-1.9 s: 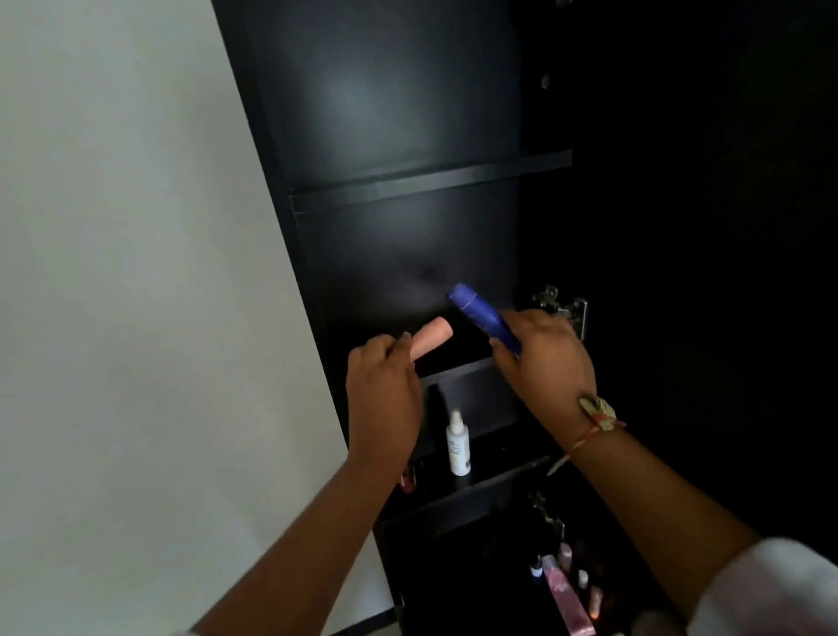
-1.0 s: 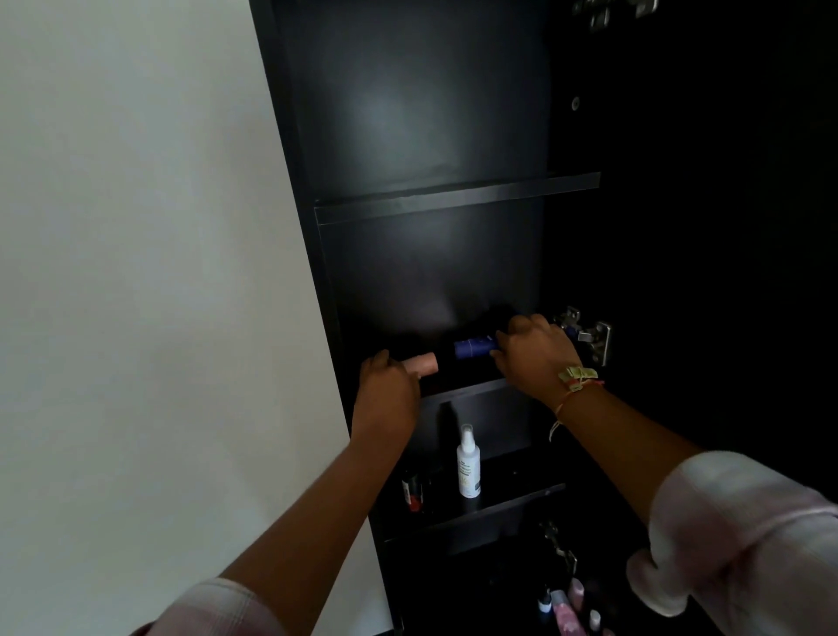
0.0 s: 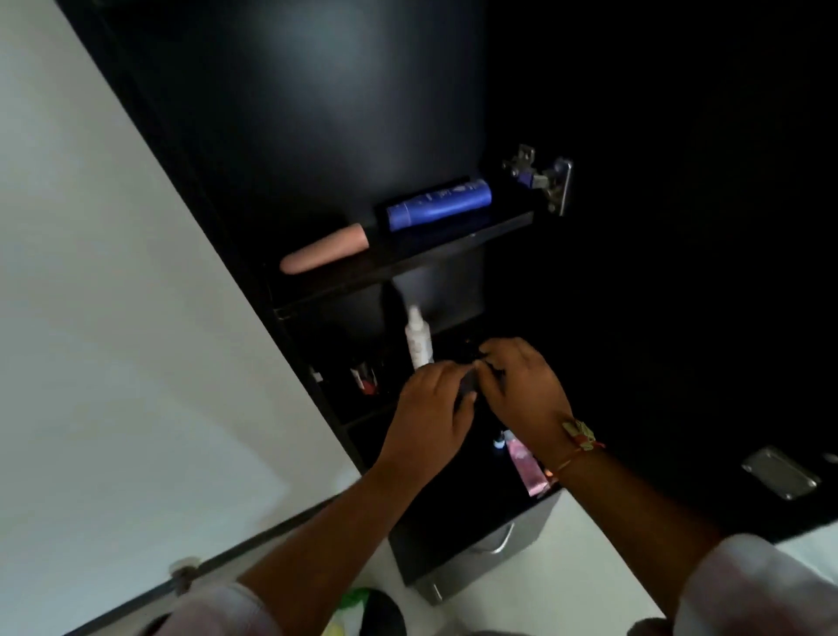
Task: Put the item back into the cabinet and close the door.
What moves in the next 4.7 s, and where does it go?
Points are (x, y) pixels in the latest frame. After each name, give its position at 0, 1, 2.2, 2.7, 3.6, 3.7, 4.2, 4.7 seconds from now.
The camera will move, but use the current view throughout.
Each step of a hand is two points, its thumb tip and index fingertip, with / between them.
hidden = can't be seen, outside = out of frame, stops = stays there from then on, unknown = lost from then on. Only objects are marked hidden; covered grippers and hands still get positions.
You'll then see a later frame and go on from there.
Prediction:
pink tube with white cap: (525, 463) (526, 465) (509, 466) (491, 313) outside outside outside outside
blue nail polish with black cap: (499, 442) hidden (461, 466) (432, 298) outside outside outside outside
left hand: (471, 392)/(467, 369) (508, 452)/(506, 423) (456, 463)/(456, 451) (429, 291)/(426, 259) outside outside outside outside
right hand: (482, 363)/(484, 349) (540, 481)/(544, 491) (514, 490)/(505, 486) (493, 316)/(485, 317) outside outside outside outside

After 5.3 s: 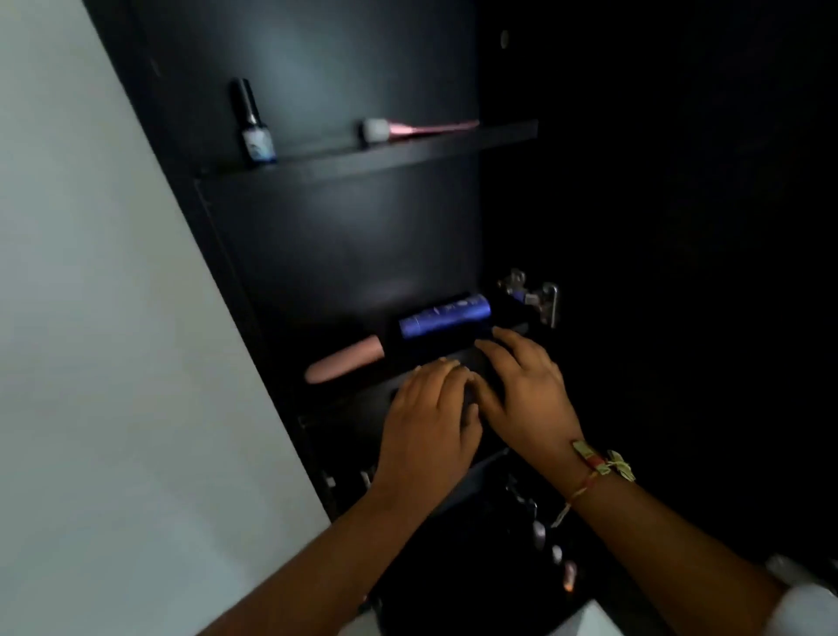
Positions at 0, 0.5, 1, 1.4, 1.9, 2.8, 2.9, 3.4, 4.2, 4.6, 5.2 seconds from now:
dark nail polish with white cap: (557, 556) (557, 556) (557, 556) (563, 576) (540, 543) (478, 457) (471, 432) (406, 226) (318, 96) (314, 109) (308, 112)
orange lip balm stick: (570, 576) (570, 576) (570, 576) (572, 595) (555, 556) (514, 459) (510, 433) (490, 226) (359, 106) (350, 115) (351, 116)
left hand: (476, 411)/(467, 374) (520, 585)/(508, 554) (551, 564)/(555, 552) (558, 561)/(566, 563) (546, 567)/(547, 571) (486, 460)/(479, 444) (481, 441)/(471, 421) (417, 240)/(409, 199) (323, 88)/(316, 76) (315, 97)/(303, 83) (322, 109)/(295, 82)
right hand: (474, 378)/(482, 344) (563, 605)/(570, 582) (574, 582)/(578, 568) (584, 607)/(581, 595) (573, 591)/(572, 599) (502, 460)/(506, 449) (499, 441)/(504, 428) (483, 236)/(498, 212) (349, 100)/(350, 47) (336, 121)/(337, 73) (334, 121)/(342, 70)

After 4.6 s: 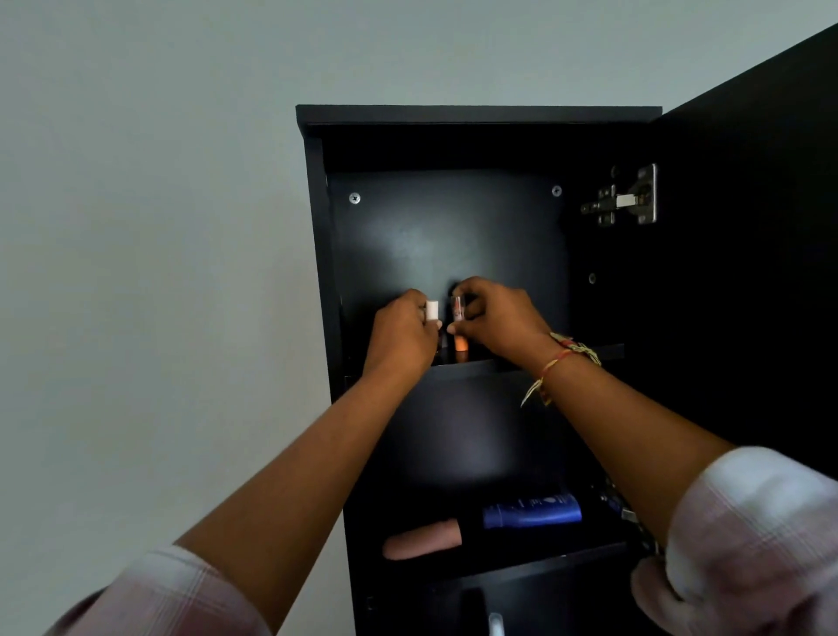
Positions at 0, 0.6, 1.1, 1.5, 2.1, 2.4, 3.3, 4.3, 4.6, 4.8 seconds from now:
left hand: (436, 315)/(429, 306) (439, 323)/(424, 304) (447, 317)/(420, 283) (484, 405)/(470, 375) outside outside outside outside outside outside
right hand: (448, 330)/(454, 297) (447, 328)/(458, 295) (449, 315)/(466, 288) (495, 365)/(514, 340) outside outside outside outside outside outside

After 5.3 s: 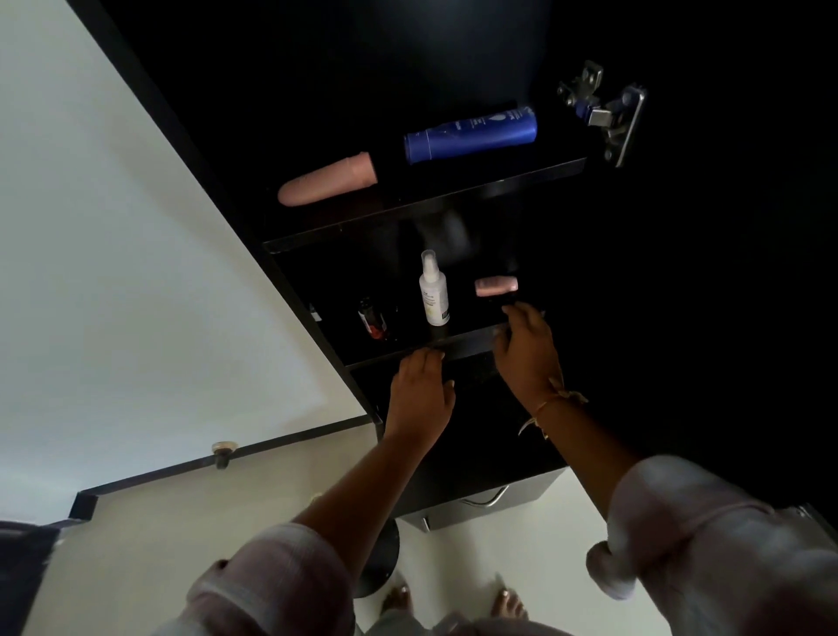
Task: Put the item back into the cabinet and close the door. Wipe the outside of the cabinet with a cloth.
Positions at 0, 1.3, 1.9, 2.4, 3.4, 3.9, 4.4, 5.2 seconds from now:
black mirrored cabinet door: (727, 262) (776, 330) (821, 348) (565, 322) (443, 262) (434, 269) (458, 338) (458, 338)
left hand: (450, 382)/(439, 352) (406, 536)/(396, 481) (440, 610)/(436, 542) (451, 610)/(461, 579) (339, 475)/(317, 425) (335, 499)/(312, 457) (295, 593)/(299, 593) (323, 559)/(325, 544)
right hand: (502, 335)/(508, 311) (647, 556)/(734, 608) (676, 615)/(694, 620) (454, 571)/(470, 567) (339, 446)/(350, 385) (322, 459)/(337, 405) (312, 586)/(313, 570) (327, 555)/(333, 531)

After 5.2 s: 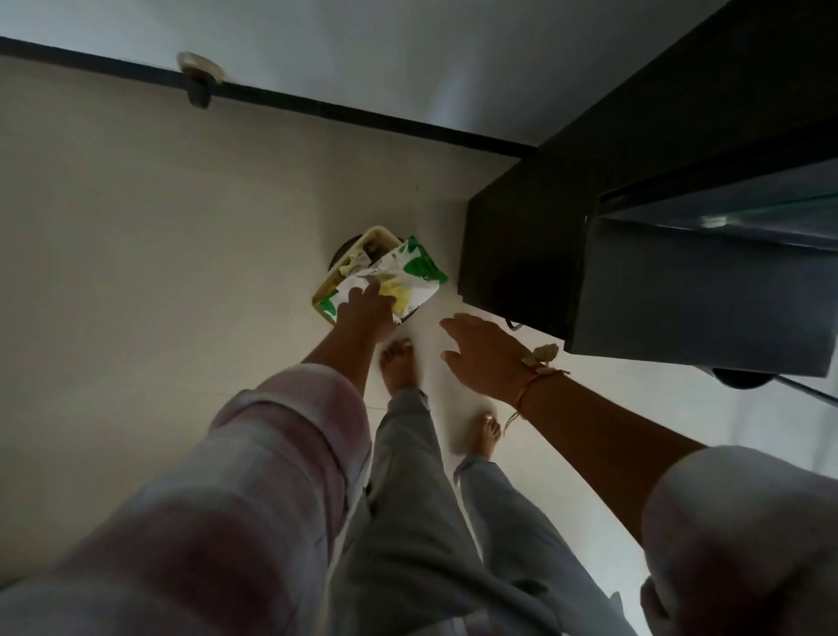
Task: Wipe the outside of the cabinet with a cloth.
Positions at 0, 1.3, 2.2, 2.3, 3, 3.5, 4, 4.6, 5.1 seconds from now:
yellow cleaning wipe: (394, 294) (729, 386) outside outside (819, 382) outside (800, 376) outside (807, 356)
left hand: (395, 322)/(393, 301) (714, 381)/(720, 334) (717, 344)/(758, 288) (712, 343)/(748, 285) (720, 341)/(758, 286) (719, 345)/(754, 287) (724, 343)/(762, 288) (721, 343)/(759, 287) (724, 343)/(766, 288)
right hand: (444, 350)/(444, 314) (747, 403)/(743, 378) outside outside outside/(837, 371) outside (833, 402)/(804, 387) outside (829, 382)/(803, 369)

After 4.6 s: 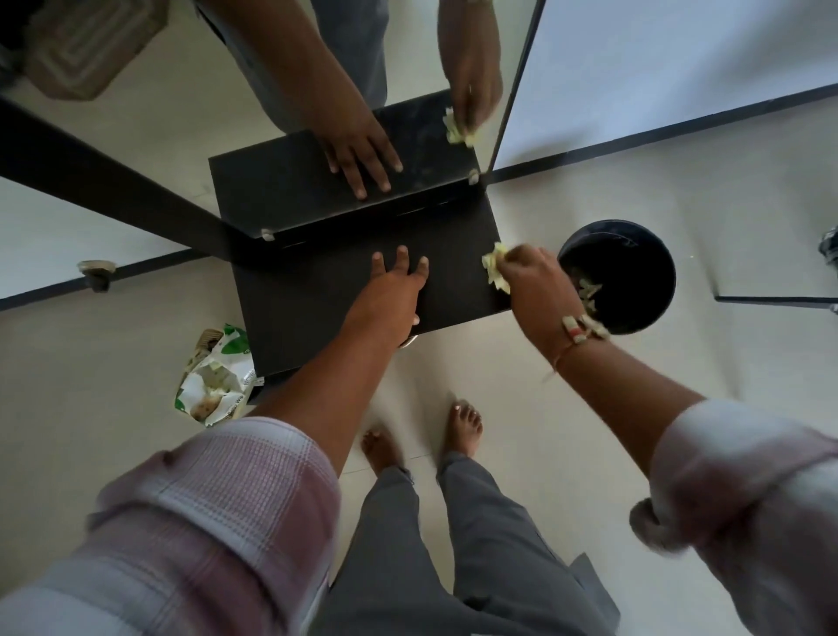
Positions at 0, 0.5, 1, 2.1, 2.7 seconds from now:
yellow cleaning wipe: (496, 266) (478, 296) (407, 309) (420, 367) (637, 360)
left hand: (405, 316)/(419, 255) (405, 315)/(420, 254) (397, 307)/(389, 241) (376, 352)/(385, 323) (587, 351)/(586, 351)
right hand: (522, 279)/(505, 272) (497, 312)/(481, 309) (419, 309)/(412, 305) (434, 361)/(417, 350) (656, 363)/(643, 361)

